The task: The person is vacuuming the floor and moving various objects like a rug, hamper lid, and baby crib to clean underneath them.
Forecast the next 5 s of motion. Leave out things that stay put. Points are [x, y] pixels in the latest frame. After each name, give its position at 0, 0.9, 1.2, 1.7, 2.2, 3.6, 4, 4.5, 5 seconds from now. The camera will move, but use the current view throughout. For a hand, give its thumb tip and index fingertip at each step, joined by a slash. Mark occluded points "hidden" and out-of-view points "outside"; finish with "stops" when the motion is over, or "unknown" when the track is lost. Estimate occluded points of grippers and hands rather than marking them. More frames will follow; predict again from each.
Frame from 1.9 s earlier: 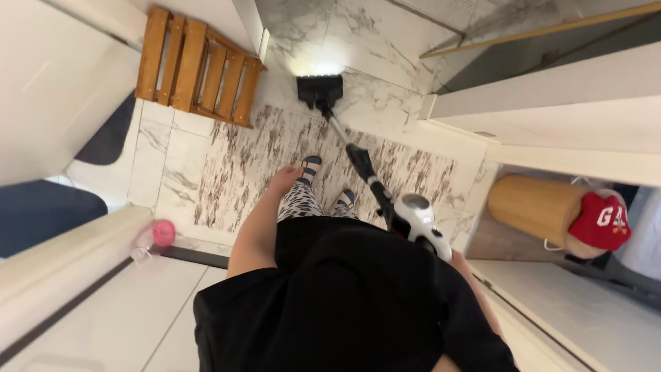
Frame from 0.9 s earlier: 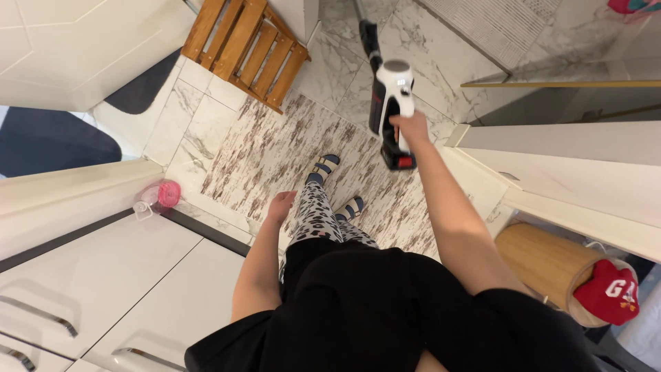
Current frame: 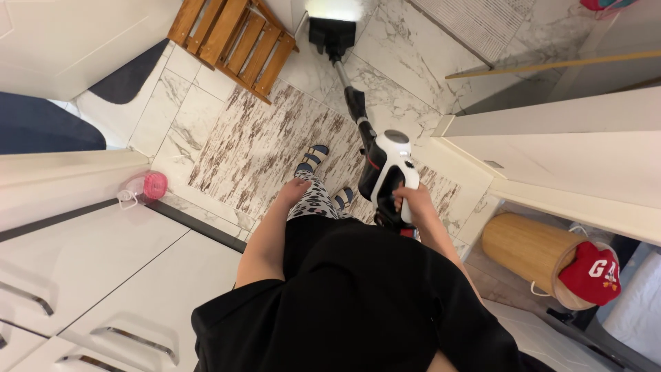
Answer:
black and white cordless stick vacuum: [384, 155] [394, 201] [421, 206] [411, 197] [429, 82] [459, 134] [424, 129] [453, 58] [460, 56]
left hand: [312, 183]/[304, 183] [322, 194]/[314, 193] [316, 204]/[307, 204] [320, 171]/[312, 171] [292, 145]/[284, 147] [319, 103]/[306, 101] [367, 83]/[359, 82] [321, 20]/[310, 19] [335, 41]/[329, 42]
right hand: [396, 191]/[400, 188] [421, 244]/[424, 236] [449, 249]/[451, 238] [433, 232]/[435, 234] [421, 122]/[428, 115] [436, 172]/[442, 171] [397, 161]/[406, 164] [432, 76]/[436, 83] [432, 73]/[437, 76]

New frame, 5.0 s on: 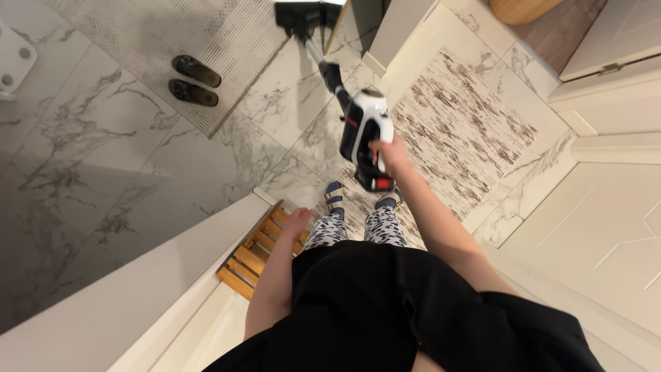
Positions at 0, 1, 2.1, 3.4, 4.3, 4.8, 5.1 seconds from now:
black and white cordless stick vacuum: [360, 112] [422, 235] [440, 282] [458, 294] [509, 128] [507, 168] [535, 147]
left hand: [312, 209]/[308, 208] [339, 185]/[330, 181] [347, 239]/[338, 232] [349, 239]/[340, 233] [356, 139]/[347, 138] [373, 134]/[363, 131] [414, 122]/[402, 120]
right hand: [371, 144]/[374, 136] [440, 285]/[443, 274] [450, 330]/[455, 326] [465, 331]/[467, 334] [495, 163]/[499, 167] [499, 201]/[500, 204] [527, 174]/[527, 180]

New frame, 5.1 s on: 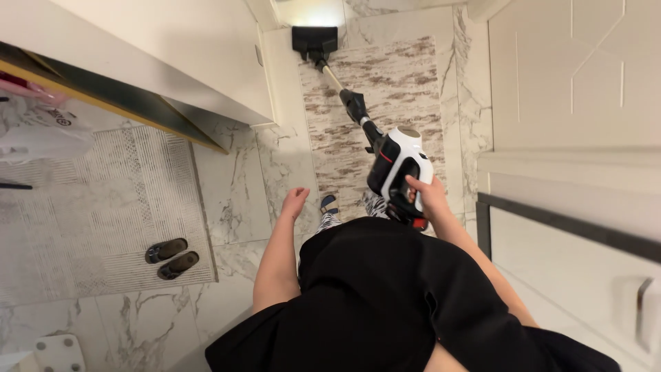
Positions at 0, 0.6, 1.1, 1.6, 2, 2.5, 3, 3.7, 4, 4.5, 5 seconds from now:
black and white cordless stick vacuum: [393, 152] [487, 73] [463, 73] [454, 153] [438, 173] [465, 151] [450, 100] [473, 177] [522, 255] [492, 210] [382, 151]
brown and cream patterned rug with dark backing: [367, 139] [367, 139] [367, 139] [367, 139] [367, 144] [378, 136] [370, 150] [388, 197] [384, 216] [397, 214] [400, 226]
left hand: [309, 189]/[304, 190] [357, 149]/[354, 152] [345, 78]/[336, 86] [343, 59]/[340, 57] [345, 57]/[342, 46] [352, 59]/[351, 54] [358, 127]/[359, 126] [401, 223]/[403, 217] [390, 265]/[394, 259] [419, 266]/[421, 265] [431, 287]/[440, 279]
right hand: [406, 179]/[411, 180] [515, 103]/[516, 103] [497, 91]/[498, 99] [488, 166]/[494, 167] [470, 188]/[477, 187] [488, 164]/[496, 164] [478, 130]/[481, 128] [503, 214]/[507, 210] [566, 299]/[569, 284] [535, 245]/[537, 222] [401, 165]/[403, 161]

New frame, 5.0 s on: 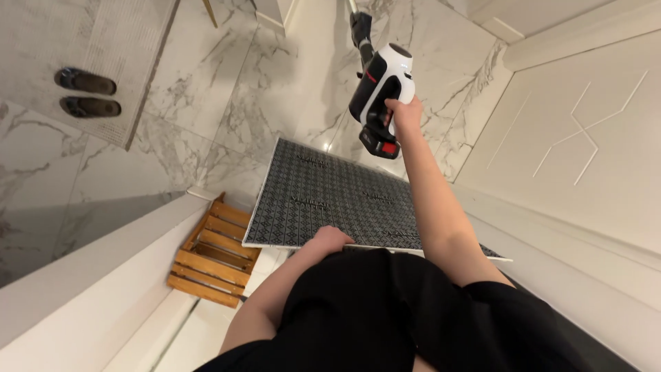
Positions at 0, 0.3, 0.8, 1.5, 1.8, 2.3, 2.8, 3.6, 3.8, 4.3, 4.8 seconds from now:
black and white cordless stick vacuum: [380, 74] [400, 145] [410, 240] [317, 188] [367, 253] [428, 351] [420, 268] [424, 150] [425, 223] outside [439, 297]
brown and cream patterned rug with dark backing: [341, 199] [335, 195] [325, 200] [315, 221] [316, 242] [311, 254] [313, 225] [330, 214] [333, 210] [340, 237] [321, 237]
left hand: [342, 245]/[354, 244] [344, 238]/[352, 240] [336, 246]/[343, 249] [315, 282]/[321, 281] [283, 302]/[295, 300] [272, 312]/[288, 310] [282, 273]/[290, 278] [308, 247]/[314, 249] [298, 231]/[298, 231] [313, 279]/[314, 265] [294, 285]/[298, 288]
right hand: [387, 101]/[392, 99] [414, 176]/[421, 174] [448, 293]/[454, 273] [346, 223]/[349, 210] [399, 295]/[401, 276] outside [426, 306]/[432, 299] [413, 184]/[427, 179] [415, 262]/[428, 258] outside [428, 327]/[432, 326]

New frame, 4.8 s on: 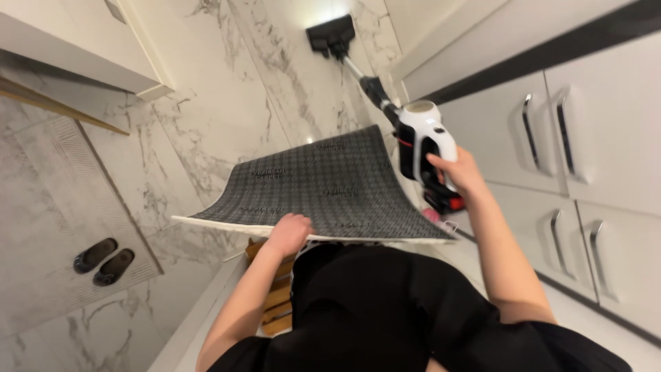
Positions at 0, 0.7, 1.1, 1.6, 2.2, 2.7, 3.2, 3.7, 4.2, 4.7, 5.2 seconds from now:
black and white cordless stick vacuum: [416, 126] outside [392, 69] [451, 199] [491, 265] [425, 171] [397, 168] [473, 294] [454, 253] [365, 253] [375, 247]
brown and cream patterned rug with dark backing: [315, 189] [293, 166] [308, 165] [350, 247] [349, 287] [329, 259] [326, 277] [361, 334] [367, 341] [345, 356] outside
left hand: [306, 235]/[312, 234] [296, 222]/[308, 207] [293, 212]/[295, 214] [339, 289]/[339, 292] [348, 337]/[348, 341] [326, 308]/[326, 311] [339, 322]/[339, 329] outside outside outside outside
right hand: [430, 158]/[435, 155] [353, 21]/[361, 17] [399, 102]/[406, 97] [463, 235]/[468, 227] [517, 304]/[528, 290] [436, 207]/[443, 194] [403, 189]/[409, 184] [502, 322]/[501, 306] [521, 278]/[509, 263] [415, 261]/[404, 249] [428, 258]/[411, 242]

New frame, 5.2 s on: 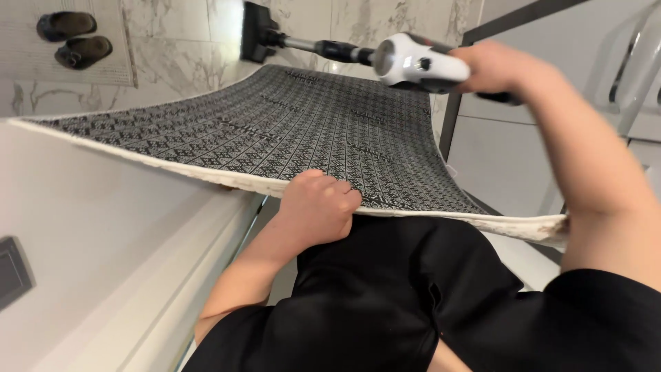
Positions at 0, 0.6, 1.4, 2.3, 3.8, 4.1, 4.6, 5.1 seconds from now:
black and white cordless stick vacuum: [401, 60] [531, 128] [518, 63] outside outside outside outside outside
brown and cream patterned rug with dark backing: [325, 134] [374, 134] outside outside outside outside outside outside
left hand: [343, 207]/[339, 211] [335, 199]/[328, 204] [331, 95]/[330, 97] outside outside outside outside outside
right hand: [456, 93]/[445, 70] [576, 182]/[577, 152] [545, 90]/[548, 86] [596, 55]/[606, 40] outside outside outside outside

